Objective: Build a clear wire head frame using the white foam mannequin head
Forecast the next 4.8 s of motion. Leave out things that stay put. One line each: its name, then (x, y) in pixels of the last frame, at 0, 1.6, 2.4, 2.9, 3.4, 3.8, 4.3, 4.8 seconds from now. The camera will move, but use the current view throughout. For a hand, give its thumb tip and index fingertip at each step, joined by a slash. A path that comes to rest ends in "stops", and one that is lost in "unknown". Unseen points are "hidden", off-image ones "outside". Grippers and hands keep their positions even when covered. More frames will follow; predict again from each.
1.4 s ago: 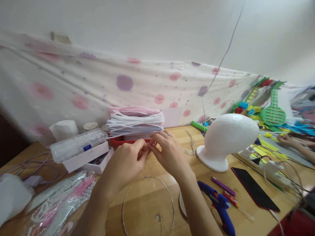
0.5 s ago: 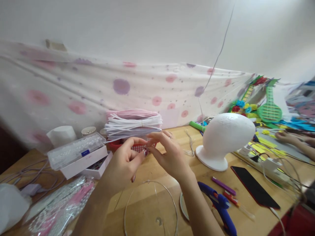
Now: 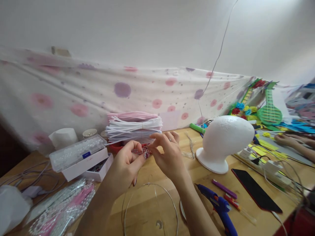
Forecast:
short thin wire piece: (148, 150) (140, 192) (153, 184) (154, 187) (144, 166) (152, 175) (149, 185) (158, 197)
left hand: (148, 152)/(140, 154) (128, 193)/(126, 186) (153, 198)/(147, 200) (145, 213)/(145, 211) (115, 197)/(111, 194) (134, 188)/(141, 184) (128, 194)/(137, 184) (145, 204)/(141, 211)

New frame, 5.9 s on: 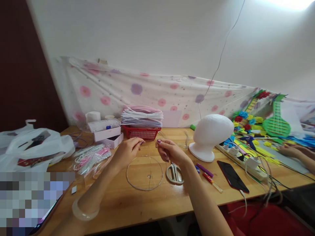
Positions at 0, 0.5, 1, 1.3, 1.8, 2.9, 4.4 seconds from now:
short thin wire piece: (151, 140) (150, 141) (146, 145) (146, 154) stops
left hand: (141, 143)/(144, 145) (136, 146)/(145, 144) (132, 149)/(136, 150) (132, 155)/(136, 155) (129, 159)/(133, 160) (135, 157)/(134, 158) (131, 152)/(133, 152)
right hand: (158, 141)/(158, 147) (155, 143)/(153, 149) (157, 148)/(155, 148) (157, 155)/(157, 157) (160, 156)/(156, 158) (160, 159)/(156, 157) (161, 157)/(158, 155)

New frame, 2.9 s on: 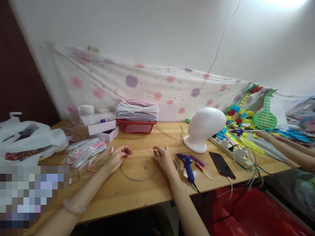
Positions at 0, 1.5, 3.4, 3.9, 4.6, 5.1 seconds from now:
right hand: (155, 151)/(152, 150) (156, 149)/(153, 148) (155, 163)/(158, 163) (156, 148)/(156, 144) (161, 152)/(157, 154) (155, 152)/(155, 154)

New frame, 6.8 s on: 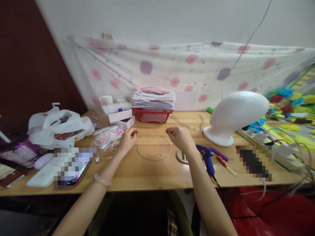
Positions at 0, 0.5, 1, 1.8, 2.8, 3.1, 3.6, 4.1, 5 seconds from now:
short thin wire piece: (152, 128) (154, 133) (153, 134) (154, 135) (156, 135) (156, 133) (159, 120) (156, 115) (153, 119)
left hand: (140, 133)/(138, 129) (142, 135)/(141, 131) (142, 137)/(142, 133) (143, 140)/(142, 136) (144, 136)/(144, 132) (145, 135)/(145, 131) (151, 117)/(153, 121) (153, 114)/(154, 119) (147, 118)/(143, 124)
right hand: (170, 132)/(166, 135) (167, 135)/(168, 137) (166, 138)/(167, 137) (166, 138)/(167, 137) unknown

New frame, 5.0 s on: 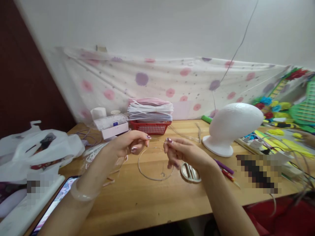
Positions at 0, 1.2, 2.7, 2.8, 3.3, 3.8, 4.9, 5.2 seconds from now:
short thin wire piece: (157, 140) (169, 151) (173, 155) (174, 156) (174, 146) (170, 145) (164, 144) (156, 144)
left hand: (150, 139)/(146, 146) (166, 153)/(148, 162) (167, 155)/(154, 165) (166, 155)/(152, 166) (157, 153)/(145, 165) (162, 151)/(168, 156) (151, 137)/(155, 148) (142, 148)/(142, 150)
right hand: (166, 139)/(165, 151) (176, 155)/(191, 160) (182, 159)/(201, 164) (184, 160)/(204, 165) (197, 150)/(206, 164) (189, 151)/(202, 162) (182, 152)/(182, 162) (169, 146)/(170, 150)

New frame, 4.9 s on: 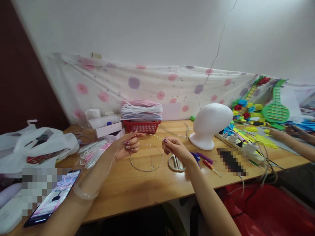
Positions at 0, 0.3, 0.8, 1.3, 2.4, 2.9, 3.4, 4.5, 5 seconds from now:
short thin wire piece: (150, 135) (145, 139) (146, 141) (146, 141) (147, 143) (146, 143) (150, 131) (145, 111) (162, 120)
white-handled scissors: (176, 161) (176, 161) (176, 161) (176, 161) (176, 161) (176, 161) (176, 161) hidden (170, 124)
left hand: (140, 130)/(142, 139) (133, 142)/(134, 145) (134, 146)/(135, 144) (134, 146)/(134, 143) (135, 150)/(135, 145) (136, 148)/(135, 144) (147, 129)/(147, 133) (138, 110)/(142, 112) (157, 121)/(157, 127)
right hand: (164, 140)/(166, 149) (157, 139)/(158, 144) (158, 143)/(158, 144) (159, 143)/(159, 144) (160, 146)/(161, 146) (161, 145)/(161, 145) (160, 135)/(156, 133) unknown

